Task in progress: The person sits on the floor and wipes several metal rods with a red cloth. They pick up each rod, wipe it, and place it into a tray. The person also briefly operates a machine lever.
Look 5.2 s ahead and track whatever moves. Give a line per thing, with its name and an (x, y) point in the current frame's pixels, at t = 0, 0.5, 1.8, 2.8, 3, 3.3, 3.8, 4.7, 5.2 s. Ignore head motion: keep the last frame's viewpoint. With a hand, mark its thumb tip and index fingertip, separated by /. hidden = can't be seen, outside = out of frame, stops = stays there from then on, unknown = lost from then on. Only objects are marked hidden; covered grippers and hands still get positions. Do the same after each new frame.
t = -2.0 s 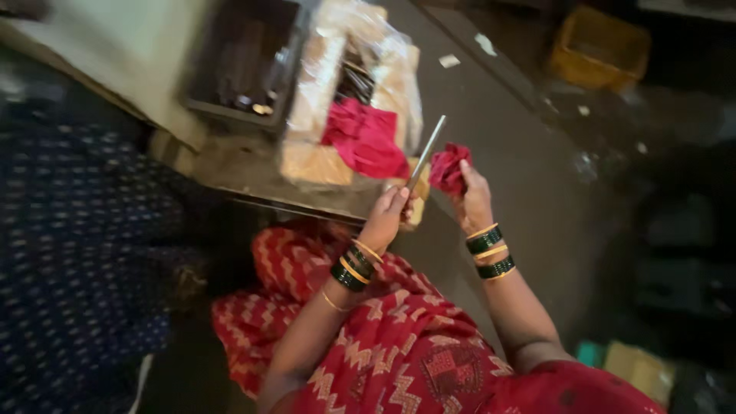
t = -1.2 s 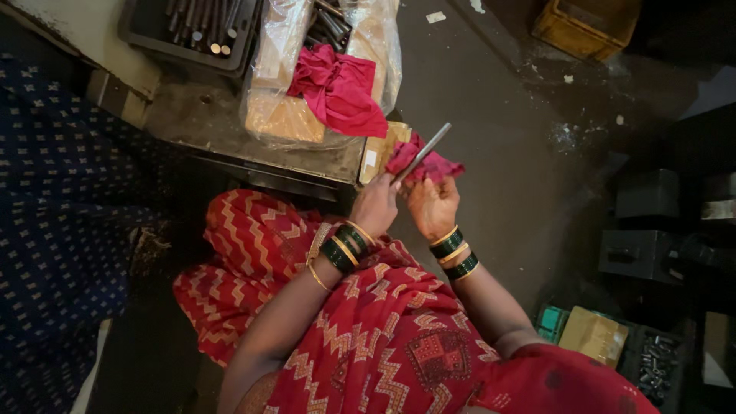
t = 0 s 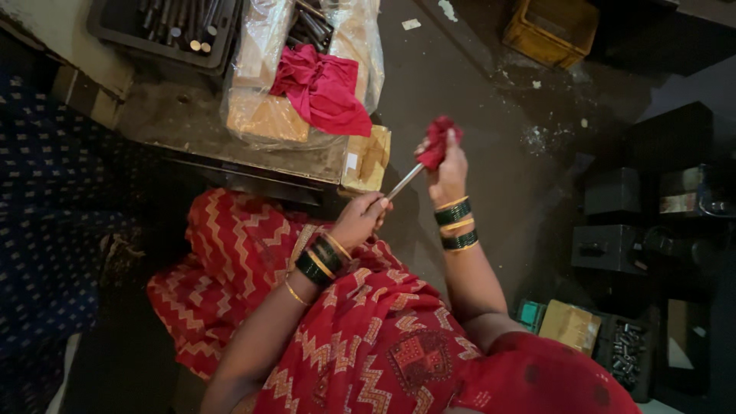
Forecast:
small red cloth: (437, 141) (428, 149) (393, 153) (413, 143) (397, 153) (371, 167) (383, 171) (385, 175) (410, 135)
steel rod: (408, 178) (398, 143) (403, 128) (407, 126) (368, 151) (359, 160) (342, 154) (310, 144) outside
left hand: (386, 201)/(389, 210) (379, 181)/(385, 186) (385, 172)/(379, 163) (372, 158)/(362, 136) (375, 152)/(369, 126) (347, 145)/(359, 144) (321, 138)/(338, 139) (290, 117)/(312, 133) outside
right hand: (455, 132)/(438, 128) (429, 149)/(436, 128) (401, 129)/(390, 136) (401, 142)/(402, 143) (382, 168)/(381, 152) (364, 179)/(368, 157) (372, 181)/(389, 174) (385, 182)/(385, 174) (401, 144)/(406, 132)

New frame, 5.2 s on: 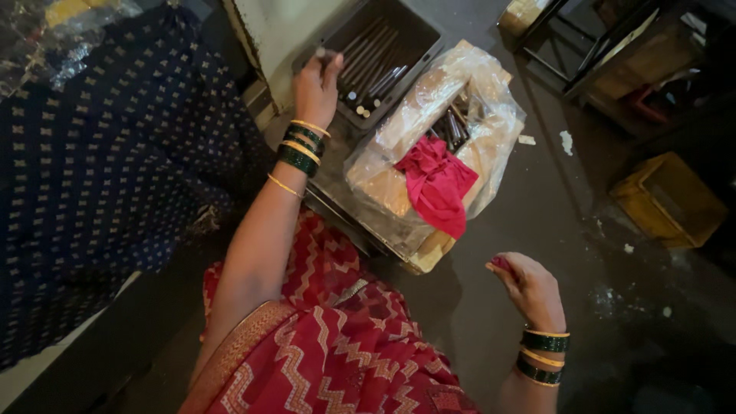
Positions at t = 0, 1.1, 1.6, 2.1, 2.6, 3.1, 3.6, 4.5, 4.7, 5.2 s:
small red cloth: (501, 265) (510, 256) (534, 265) (523, 266) (524, 267) (524, 259) (517, 288) (465, 273) (455, 298) (515, 287)
steel rod: hidden hidden hidden hidden hidden (392, 58) (458, 171) (465, 272) (471, 287) (481, 301)
left hand: (340, 55)/(336, 59) (347, 70)/(344, 67) (373, 89)/(369, 86) (372, 98)/(367, 92) (376, 90)/(369, 83) (389, 61)/(384, 70) (419, 196)/(427, 206) (438, 292)/(437, 300) (443, 303)/(438, 312) (447, 312)/(452, 319)
right hand: (490, 268)/(499, 260) (497, 252)/(505, 244) (557, 256)/(552, 249) (545, 258)/(538, 249) (550, 258)/(536, 249) (530, 267)/(538, 249) (528, 283)/(532, 281) (448, 287)/(446, 275) (449, 290)/(454, 291) (532, 272)/(523, 283)

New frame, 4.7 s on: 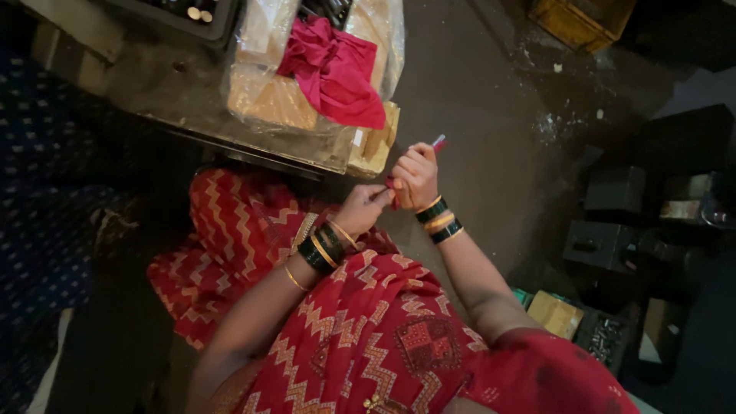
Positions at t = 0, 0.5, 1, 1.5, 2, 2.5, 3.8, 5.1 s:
small red cloth: (398, 184) (454, 147) (446, 148) (427, 136) (398, 137) (404, 154) (391, 187) (426, 157)
steel rod: (414, 166) (427, 175) (430, 164) (413, 140) (414, 130) (415, 135) (355, 159) (333, 148)
left hand: (393, 193)/(392, 203) (399, 200)/(406, 204) (397, 197)/(403, 197) (390, 179)/(393, 173) (390, 179)/(388, 164) (396, 179)/(390, 171) (329, 140)/(350, 141) (295, 120)/(310, 120)
right hand: (388, 179)/(396, 177) (464, 126)/(460, 140) (477, 118)/(459, 133) (441, 131)/(421, 123) (416, 134)/(394, 137) (411, 147)/(390, 140) (387, 185)/(400, 178) (433, 145)/(420, 135)

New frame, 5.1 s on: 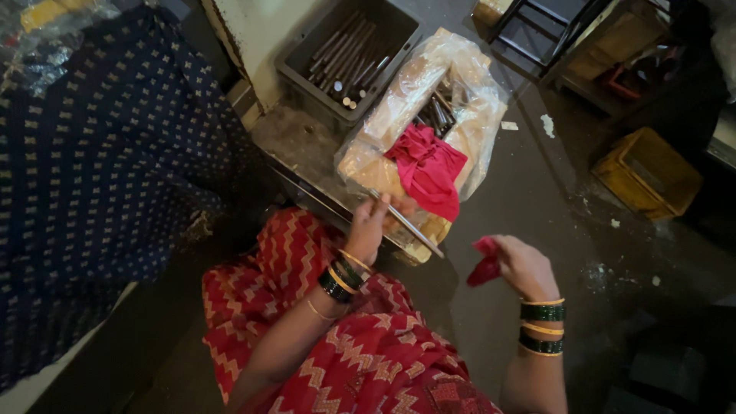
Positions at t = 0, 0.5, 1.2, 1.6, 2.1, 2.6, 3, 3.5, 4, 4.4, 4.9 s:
small red cloth: (485, 260) (482, 248) (480, 242) (478, 242) (491, 255) (487, 253) (491, 252) (499, 229) (472, 254) (464, 255) (525, 264)
steel rod: (408, 227) (326, 46) (342, 62) hidden hidden hidden hidden hidden hidden hidden hidden
steel rod: hidden hidden hidden hidden hidden hidden (371, 61) (424, 96) (474, 246) (467, 270) (480, 264)
left hand: (386, 195)/(397, 199) (321, 53)/(326, 49) (336, 81)/(331, 77) (362, 75)/(358, 67) (363, 72)/(362, 73) (358, 69)/(358, 71) (369, 68)/(362, 66) (401, 111)/(407, 123) (452, 260)/(454, 261) (449, 277)/(450, 276) (450, 278)/(453, 286)
right hand: (494, 252)/(484, 240) (497, 239)/(492, 223) (492, 233)/(488, 219) (489, 232)/(486, 221) (505, 249)/(500, 234) (502, 249)/(498, 234) (504, 246)/(501, 232) (528, 223)/(509, 214) (486, 258)/(467, 249) (494, 256)/(479, 253) (540, 256)/(532, 250)

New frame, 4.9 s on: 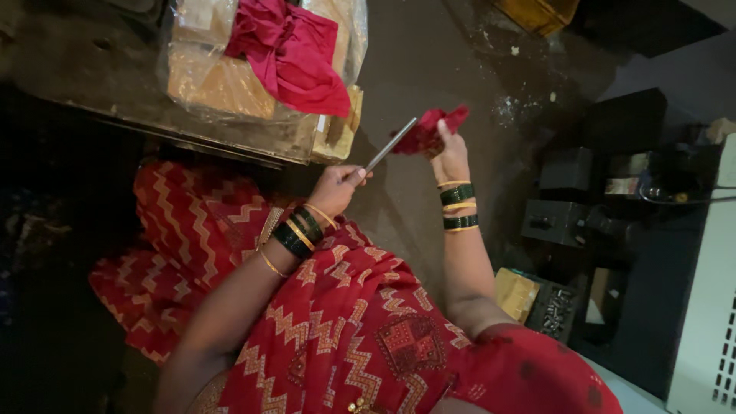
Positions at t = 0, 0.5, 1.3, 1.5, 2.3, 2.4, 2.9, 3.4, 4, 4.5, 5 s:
small red cloth: (431, 130) (389, 153) (384, 158) (370, 145) (373, 137) (378, 143) (383, 152) (395, 148) (363, 166) (364, 176) (368, 183)
steel rod: (389, 146) (385, 141) (372, 138) (368, 139) (396, 136) (396, 141) (394, 146) (422, 129) (360, 147) (347, 149) (347, 149)
left hand: (363, 172)/(370, 178) (362, 166)/(368, 170) (353, 164)/(360, 170) (352, 162)/(357, 168) (376, 161)/(353, 141) (377, 156)/(346, 125) (369, 155)/(376, 146) (368, 172)/(359, 167) (359, 143)/(365, 140) (331, 125)/(341, 122) (314, 119)/(329, 125)
right hand: (444, 117)/(435, 112) (380, 163)/(383, 148) (395, 143)/(390, 138) (404, 130)/(392, 128) (406, 121)/(386, 120) (406, 123)/(387, 126) (393, 133)/(381, 136) (409, 128)/(414, 131) (360, 159)/(365, 154) (366, 165)/(372, 152) (370, 170)/(377, 164)

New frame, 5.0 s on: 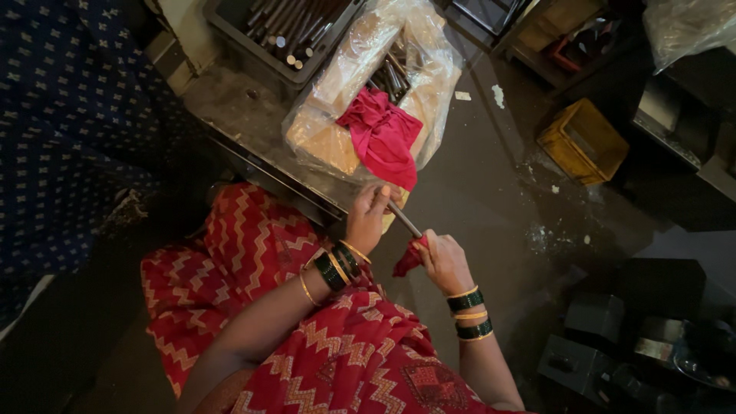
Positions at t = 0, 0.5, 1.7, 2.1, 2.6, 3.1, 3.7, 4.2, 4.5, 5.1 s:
small red cloth: (411, 255) (415, 260) (474, 227) (495, 94) outside (327, 11) (332, 14) stops
steel rod: (404, 220) (396, 215) (397, 195) (358, 167) (253, 71) outside hidden hidden hidden hidden
left hand: (386, 188)/(395, 197) (369, 178)/(387, 190) (380, 180)/(394, 184) (334, 156)/(348, 154) (227, 78)/(237, 62) outside (272, 53)/(251, 24) (338, 172)/(333, 149) (346, 186)/(341, 158) (337, 189)/(332, 163)
right hand: (417, 244)/(423, 241) (418, 254)/(425, 252) (484, 205)/(484, 211) (520, 63)/(517, 66) outside (303, 25)/outside (336, 16)/outside (359, 115)/(366, 106) stops

